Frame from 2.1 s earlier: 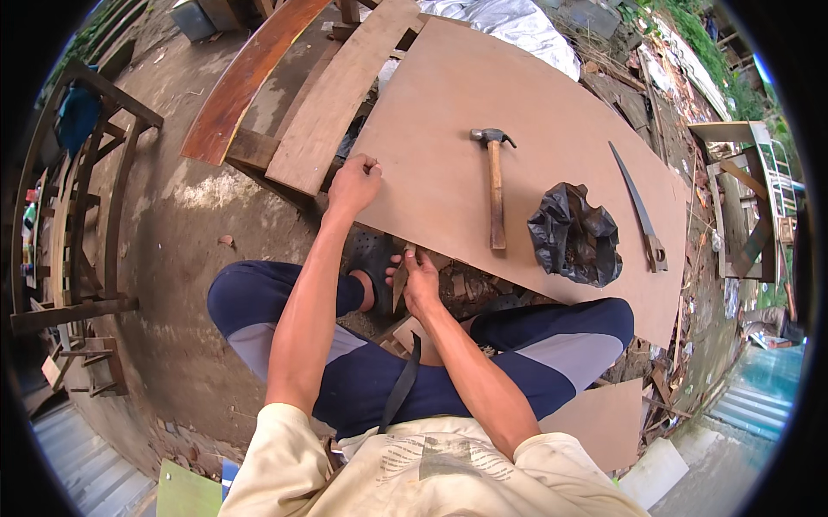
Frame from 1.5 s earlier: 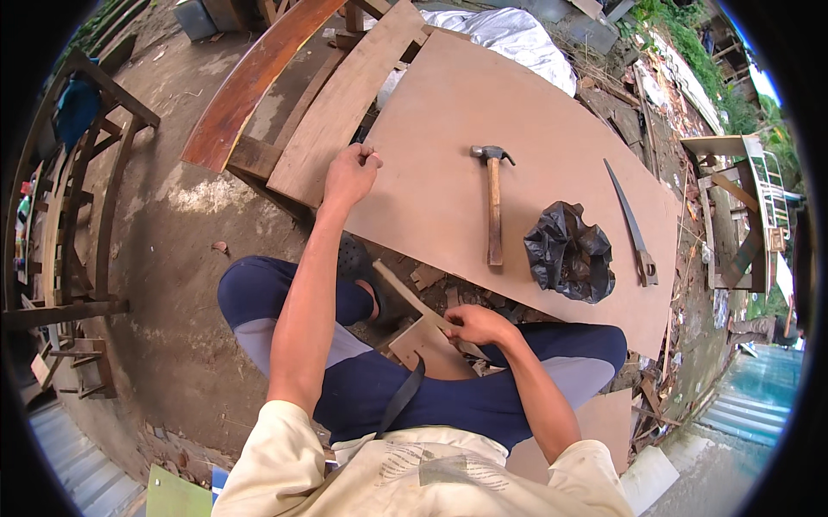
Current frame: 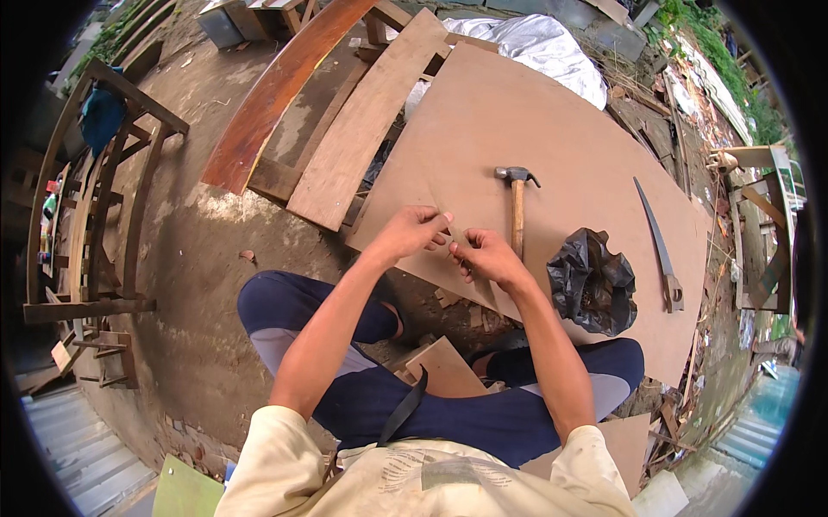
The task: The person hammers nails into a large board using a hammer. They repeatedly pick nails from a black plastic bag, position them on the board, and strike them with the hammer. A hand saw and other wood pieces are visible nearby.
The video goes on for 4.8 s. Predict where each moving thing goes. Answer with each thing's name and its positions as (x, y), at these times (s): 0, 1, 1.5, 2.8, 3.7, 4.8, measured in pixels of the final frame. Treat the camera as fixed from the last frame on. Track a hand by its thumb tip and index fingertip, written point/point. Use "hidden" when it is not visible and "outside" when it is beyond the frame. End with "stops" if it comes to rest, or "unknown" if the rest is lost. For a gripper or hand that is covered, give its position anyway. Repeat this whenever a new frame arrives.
thin pointed wooden strip: (459, 252) (344, 81) (434, 232) (302, 244) (266, 247) (468, 244)
left hand: (447, 213)/(445, 223) (340, 104)/(341, 91) (415, 237)/(412, 224) (308, 233)/(311, 229) (228, 227)/(235, 220) (421, 173)/(380, 177)
right hand: (450, 245)/(456, 253) (450, 256)/(451, 264) (469, 220)/(467, 227) (461, 214)/(458, 219) (464, 213)/(461, 221) (458, 254)/(459, 264)

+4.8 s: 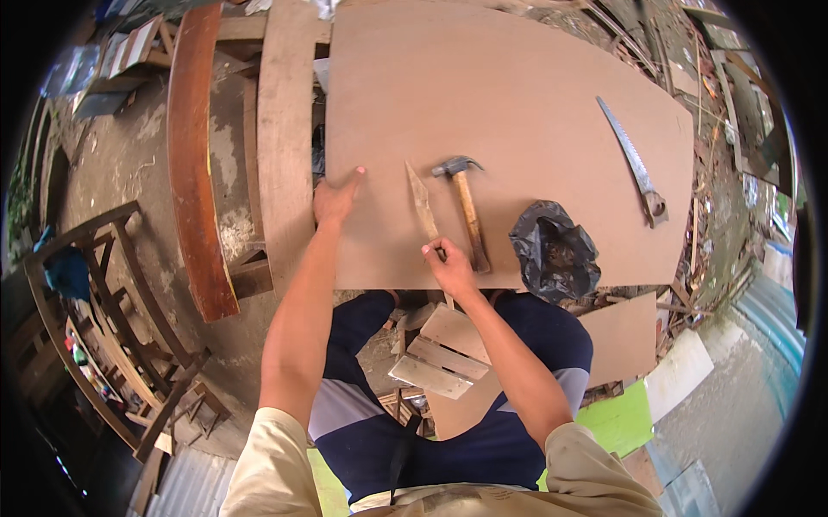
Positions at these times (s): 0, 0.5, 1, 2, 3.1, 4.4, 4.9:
thin pointed wooden strip: (431, 233) (463, 236) (478, 246) (546, 133) (545, 130) (589, 156) (580, 149)
left hand: (362, 174)/(328, 183) (399, 176)/(371, 142) (489, 132)/(445, 71) (489, 126)/(459, 62) (517, 123)/(483, 62) (532, 176)/(485, 121) (523, 179)/(478, 121)
right hand: (425, 249)/(430, 252) (454, 265)/(459, 267) (477, 280)/(482, 280) (526, 147)/(529, 155) (525, 152)/(529, 163) (570, 181)/(574, 184) (558, 189)/(557, 186)

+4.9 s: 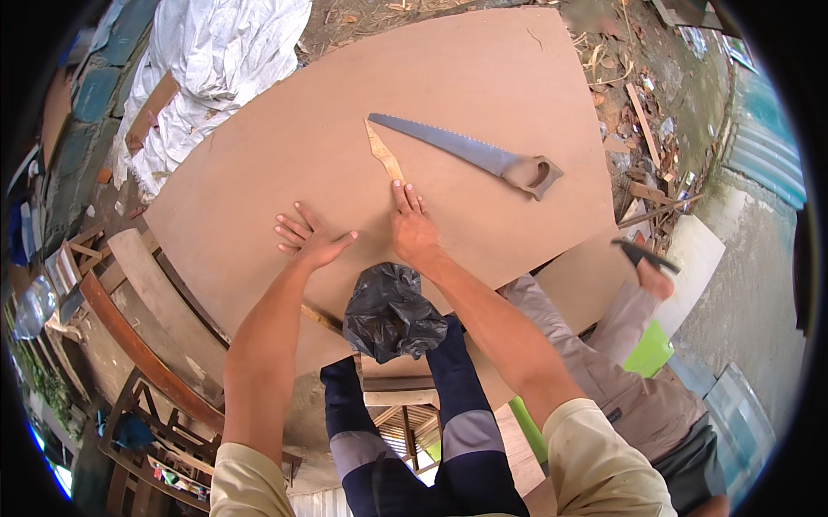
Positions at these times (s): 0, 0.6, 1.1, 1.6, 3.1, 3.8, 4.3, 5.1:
claw hammer with wooden handle: (318, 317) (318, 317) (318, 317) (318, 317) (347, 284) (340, 291) (344, 286) (344, 286)
thin pointed wooden strip: (395, 174) (449, 206) (464, 234) stops
left hand: (359, 236)/(295, 206) (352, 231)/(301, 196) (255, 290)/(247, 278) (298, 295)/(261, 305) (299, 290)/(250, 299) (290, 287)/(244, 295) (283, 280)/(231, 283) (283, 278)/(230, 277)
right hand: (398, 224)/(401, 217) (438, 243)/(445, 241) (397, 245)/(404, 243) (330, 309)/(329, 305) (333, 296)/(338, 272) (318, 293)/(315, 281) (292, 278)/(290, 271) (290, 272)/(289, 266)

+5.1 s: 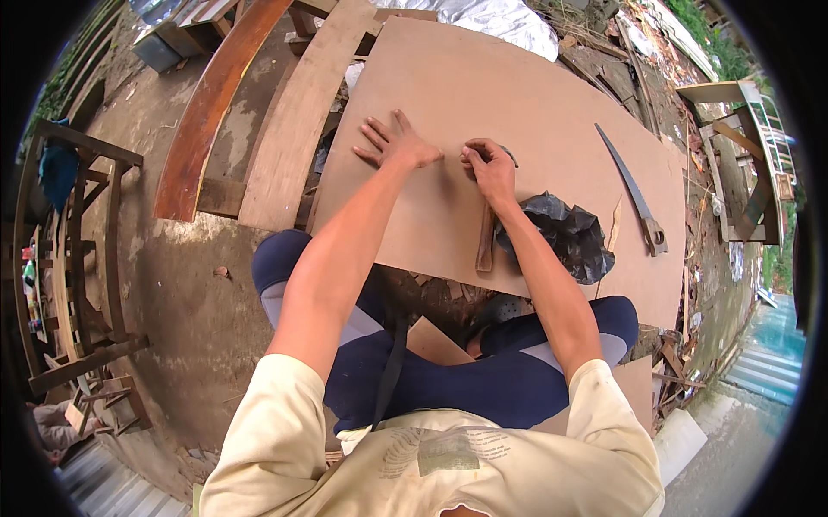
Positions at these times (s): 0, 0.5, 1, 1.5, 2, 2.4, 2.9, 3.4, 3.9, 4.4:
claw hammer with wooden handle: (489, 217) (489, 217) (489, 217) (489, 217) (489, 217) (489, 217) (492, 190) (479, 177) stops
left hand: (440, 157)/(390, 111) (441, 153)/(389, 104) (440, 150)/(391, 106) (435, 151)/(400, 107) (438, 149)/(440, 140) stops
right hand: (467, 150)/(466, 148) (459, 147)/(462, 140) (453, 145)/(454, 144) (450, 144)/(453, 142) (458, 148)/(447, 141) (463, 150)/(451, 139) (487, 175)/(507, 166) (466, 165)/(482, 143) stops

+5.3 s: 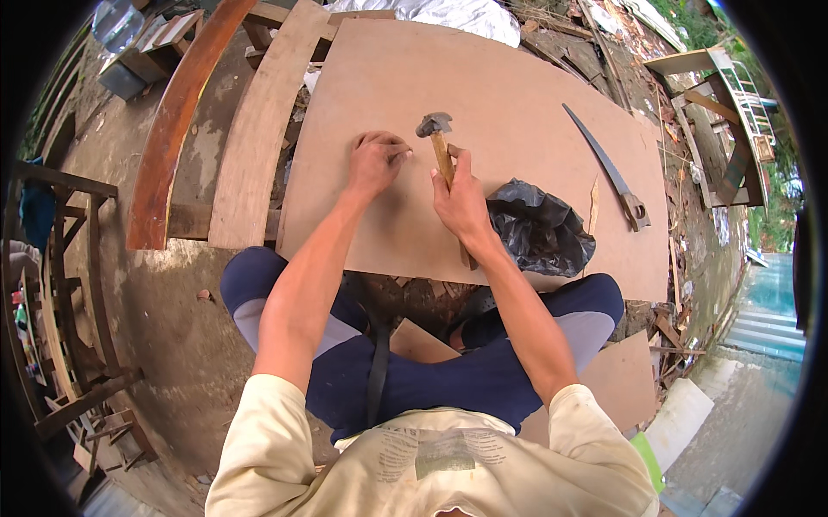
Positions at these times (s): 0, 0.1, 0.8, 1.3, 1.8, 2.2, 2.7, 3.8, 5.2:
claw hammer with wooden handle: (449, 181) (445, 182) (445, 185) (444, 187) (443, 189) (458, 163) (453, 158) (463, 152) (460, 129)
left hand: (407, 154)/(406, 151) (408, 153)/(407, 149) (408, 153)/(406, 149) (407, 153)/(407, 149) (405, 153)/(405, 150) (384, 144)/(374, 124) (384, 147)/(363, 123) (387, 146)/(367, 125) unknown
right hand: (436, 171)/(449, 152) (431, 175)/(443, 154) (434, 172)/(446, 154) (433, 175)/(446, 156) (429, 178)/(442, 161) (442, 155)/(458, 129) (438, 157)/(455, 123) (436, 142)/(439, 143) (433, 131)/(430, 123)

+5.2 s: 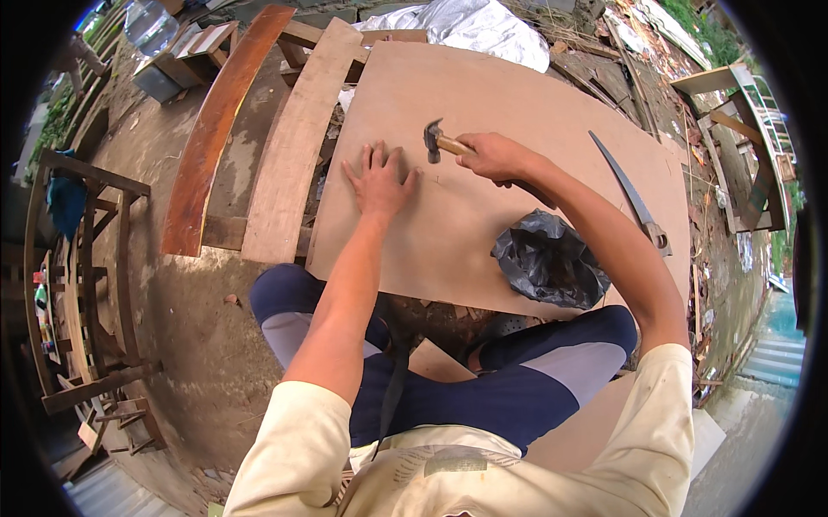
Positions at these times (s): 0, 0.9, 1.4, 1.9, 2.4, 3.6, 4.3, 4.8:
claw hammer with wooden handle: (485, 160) (475, 191) (470, 206) (475, 212) (471, 202) (593, 241) (578, 262) (580, 260)
right hand: (460, 160)/(458, 151) (463, 191)/(471, 165) (461, 195)/(474, 170) (464, 200)/(474, 180) (459, 190)/(472, 165) (596, 220)/(589, 211) (569, 251)/(580, 246) (571, 249)/(578, 248)

